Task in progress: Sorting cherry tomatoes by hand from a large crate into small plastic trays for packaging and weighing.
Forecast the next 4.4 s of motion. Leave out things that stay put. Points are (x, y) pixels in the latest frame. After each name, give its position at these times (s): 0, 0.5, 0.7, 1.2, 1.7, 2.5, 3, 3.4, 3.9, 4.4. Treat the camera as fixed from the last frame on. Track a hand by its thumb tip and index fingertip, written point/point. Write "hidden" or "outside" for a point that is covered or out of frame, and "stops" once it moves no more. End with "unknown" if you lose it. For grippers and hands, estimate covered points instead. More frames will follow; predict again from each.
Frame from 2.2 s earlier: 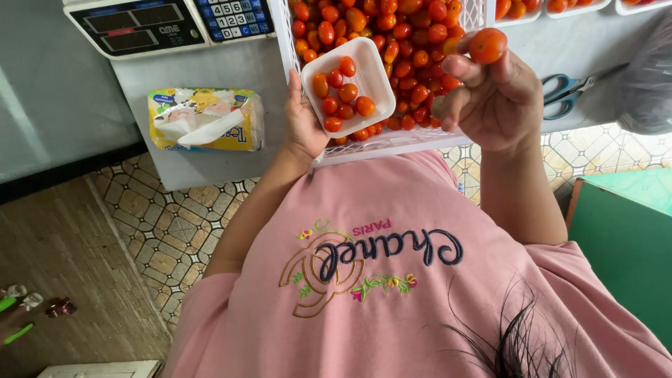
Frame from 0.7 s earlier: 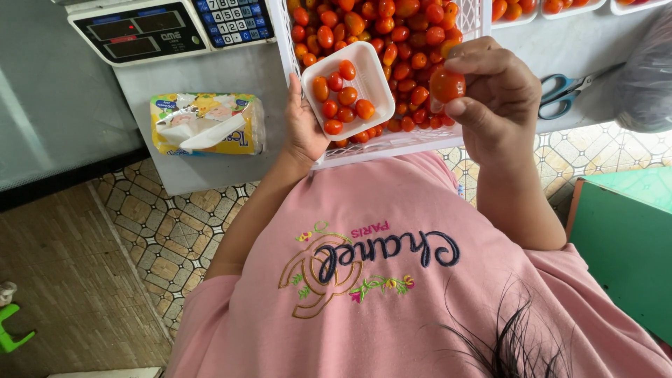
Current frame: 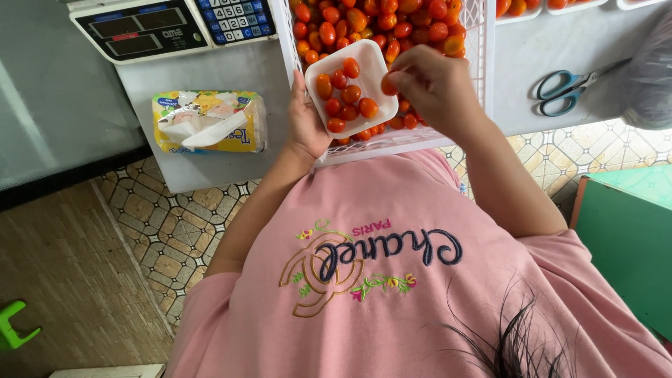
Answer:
small white tray: (351, 88) (348, 87) (347, 87) (349, 86) (349, 87) (347, 85) (336, 73) (340, 81) stops
round orange-red cherry tomato: (391, 84) (361, 79) (364, 84) (364, 85) (364, 85) (362, 84) (351, 72) (355, 80) stops
small red cherry tomato: hidden hidden hidden hidden (415, 65) (427, 54) hidden hidden hidden hidden
oblong red cherry tomato: hidden hidden hidden hidden hidden hidden hidden (426, 38) (455, 26) (474, 25)
left hand: (296, 71)/(340, 60) (298, 73)/(337, 62) (296, 72)/(337, 59) (293, 73)/(330, 59) (295, 73)/(332, 58) (291, 73)/(334, 61) (276, 66)/(320, 51) (284, 67)/(330, 53) stops
right hand: (394, 76)/(396, 75) (356, 73)/(379, 82) (357, 70)/(368, 71) (404, 114)/(397, 117) (416, 78)/(418, 61) (426, 65)/(434, 59) (355, 108)/(373, 112) (432, 46)/(420, 23) (469, 37)/(459, 31) (497, 17)/(459, 44)

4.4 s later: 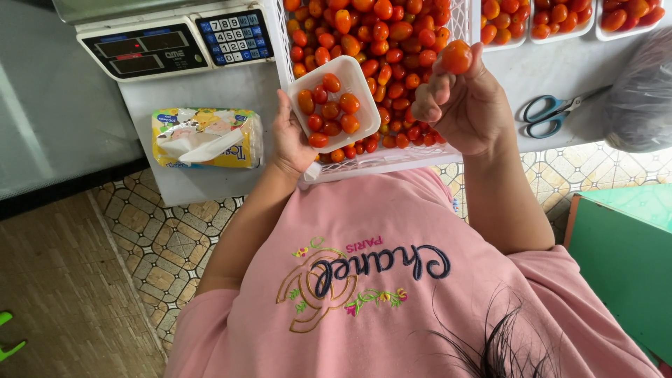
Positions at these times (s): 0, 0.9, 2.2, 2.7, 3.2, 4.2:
small white tray: (334, 104) (333, 105) (303, 87) (332, 101) (352, 108) (326, 86)
round orange-red cherry tomato: (349, 103) (349, 103) (320, 84) (346, 99) (368, 107) (341, 85)
oblong red cherry tomato: (456, 58) (423, 103) (315, 55) (347, 75) (368, 84) (340, 61)
left hand: (279, 90)/(325, 78) (279, 92)/(327, 80) (254, 79)/(287, 63) (282, 87)/(322, 78) (308, 87)/(348, 81) (274, 80)/(317, 66)
right hand: (477, 52)/(442, 74) (424, 123)/(437, 97) (388, 120)/(374, 119) (367, 130)/(364, 126) (505, 35)/outside (403, 114)/(418, 112)

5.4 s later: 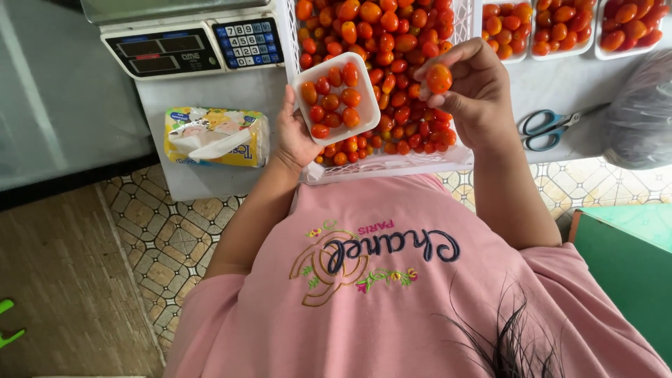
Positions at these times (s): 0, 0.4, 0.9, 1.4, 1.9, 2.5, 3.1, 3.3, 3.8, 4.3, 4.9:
small white tray: (336, 99) (335, 99) (336, 100) (335, 99) (334, 97) (317, 81) (323, 88) (329, 98) (348, 115) (347, 114) (336, 103)
round orange-red cherry tomato: (351, 97) (350, 97) (351, 98) (350, 97) (350, 96) (331, 71) (339, 86) (344, 98) (362, 115) (362, 113) (351, 102)
oblong red cherry tomato: (350, 73) (350, 75) (351, 75) (349, 75) (350, 73) (326, 49) (336, 60) (343, 74) (366, 94) (365, 92) (351, 79)
oval orange cherry tomato: (439, 78) (440, 83) (426, 95) (418, 99) (365, 110) (349, 82) (355, 97) (361, 109) (375, 129) (374, 127) (365, 114)
left hand: (289, 88)/(328, 79) (289, 87)/(330, 78) (289, 87)/(330, 78) (287, 88)/(330, 78) (287, 86)/(334, 77) (261, 74)/(305, 56) (270, 83)/(312, 68) (280, 89)/(321, 75) (304, 96)/(342, 89) (303, 96)/(341, 89) (289, 94)/(334, 83)
right hand: (430, 101)/(446, 68) (430, 100)/(461, 77) (422, 109)/(446, 84) (415, 111)/(433, 92) (365, 112)/(367, 101) (358, 145)/(360, 138) (352, 135)/(352, 124) (378, 105)/(370, 92) (420, 96)/(417, 64) (430, 95)/(412, 64) (415, 86)/(413, 76)

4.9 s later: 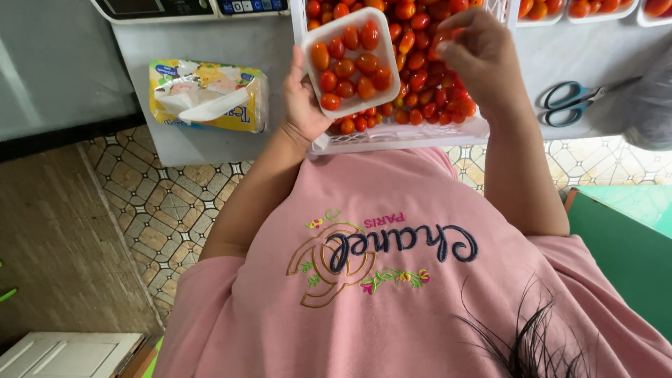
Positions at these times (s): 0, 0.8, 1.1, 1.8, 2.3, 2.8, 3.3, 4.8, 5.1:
glossy red cherry tomato: (441, 44) outside hidden hidden hidden hidden hidden hidden hidden
plump red cherry tomato: hidden hidden hidden (442, 25) (463, 16) (496, 18) (452, 45) (348, 46) (347, 47)
right hand: (445, 47)/(443, 34) (440, 34)/(428, 14) (395, 90)/(381, 83) (456, 26)/(439, 12) (479, 33)/outside (505, 18)/(472, 12) (434, 73)/(474, 18) (365, 128)/(370, 120) (373, 116)/(367, 108)

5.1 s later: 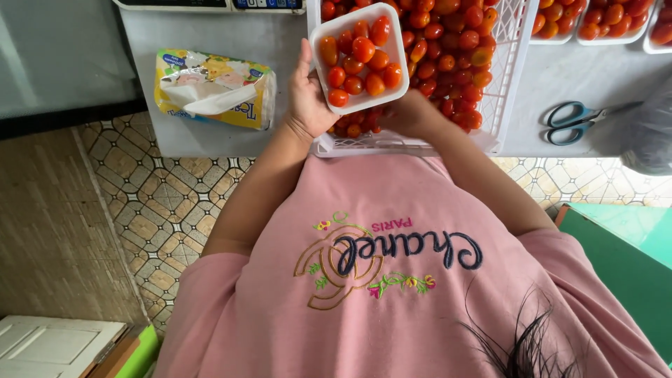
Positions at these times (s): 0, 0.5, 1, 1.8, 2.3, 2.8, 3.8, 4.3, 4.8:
small white tray: (359, 58) (346, 50) (332, 45) (355, 81) (357, 82) (358, 84) (307, 56) (314, 73) (292, 56)
round orange-red cherry tomato: (379, 59) (368, 46) (355, 37) (374, 82) (377, 83) (360, 73) (326, 51) (334, 70) (312, 54)
oblong red cherry tomato: (381, 30) (367, 15) (351, 4) (377, 54) (379, 58) (380, 59) (324, 17) (330, 39) (305, 18)
oval orange cherry tomato: (393, 76) (383, 62) (374, 53) (388, 97) (389, 99) (375, 88) (347, 66) (353, 84) (333, 68)
plump red cherry tomato: (362, 49) (350, 34) (335, 26) (360, 72) (362, 75) (365, 73) (306, 40) (315, 60) (290, 44)
large orange cherry tomato: hidden hidden (402, 61) (476, 64) (492, 78) (384, 92) (308, 71) (316, 89) (294, 76)
left hand: (305, 42)/(354, 35) (286, 30)/(340, 17) (268, 27)/(325, 4) (302, 62)/(353, 54) (309, 63)/(356, 56) (308, 63)/(356, 55) (244, 45)/(292, 22) (254, 64)/(301, 42) (226, 54)/(272, 23)
right hand: (380, 120)/(375, 111) (433, 38)/(442, 17) (406, 70)/(403, 49) (468, 88)/(502, 34) (484, 100)/(537, 63) (383, 98)/(388, 85) (432, 66)/(424, 61) (405, 97)/(396, 95) (445, 3)/outside

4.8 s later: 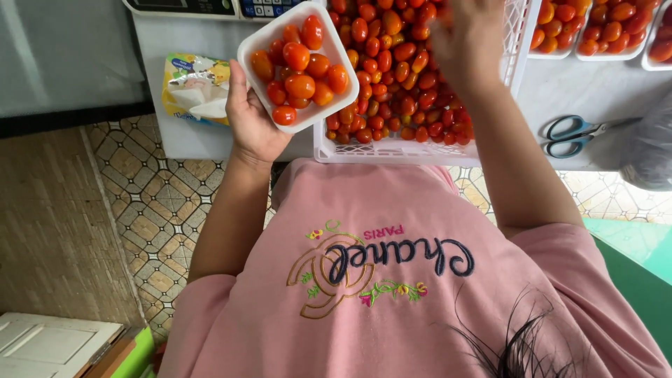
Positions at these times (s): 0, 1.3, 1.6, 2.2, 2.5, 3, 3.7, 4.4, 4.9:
small white tray: (298, 67) (311, 80) (303, 81) (310, 82) (318, 85) (325, 88) (333, 91) (356, 94) (353, 91)
round orange-red cherry tomato: (317, 65) (329, 78) (322, 79) (330, 81) (338, 84) (346, 89) (355, 91) (376, 94) (372, 94)
oblong red cherry tomato: (312, 31) (325, 46) (318, 47) (326, 49) (336, 53) (345, 58) (354, 61) (378, 60) (376, 59)
oval orange cherry tomato: (337, 79) (347, 92) (340, 92) (348, 93) (356, 99) (363, 104) (371, 106) (393, 109) (391, 110)
plump red cherry tomato: (296, 56) (308, 68) (301, 69) (310, 71) (319, 74) (326, 79) (338, 81) (360, 81) (356, 81)
large orange cherry tomato: (299, 86) (310, 97) (303, 98) (311, 101) (319, 104) (325, 108) (337, 110) (357, 111) (353, 112)
oval orange-red cherry tomato: hidden (441, 75) (435, 76) (438, 83) (446, 102) (493, 85) (430, 102) (393, 79) (392, 81)
left hand: (235, 63)/(280, 35) (250, 71)/(297, 49) (243, 73)/(293, 49) (251, 73)/(300, 51) (257, 74)/(307, 53) (264, 77)/(320, 58) (273, 80)/(329, 59) (291, 76)/(347, 64) (290, 74)/(342, 62)
right hand: (447, 20)/outside (453, 71)/(423, 64) (425, 100)/(437, 62) (424, 97)/(439, 70) (439, 105)/(485, 75) (514, 92)/(474, 73) (441, 117)/(433, 87) (400, 81)/(406, 77) (434, 65)/(431, 72)

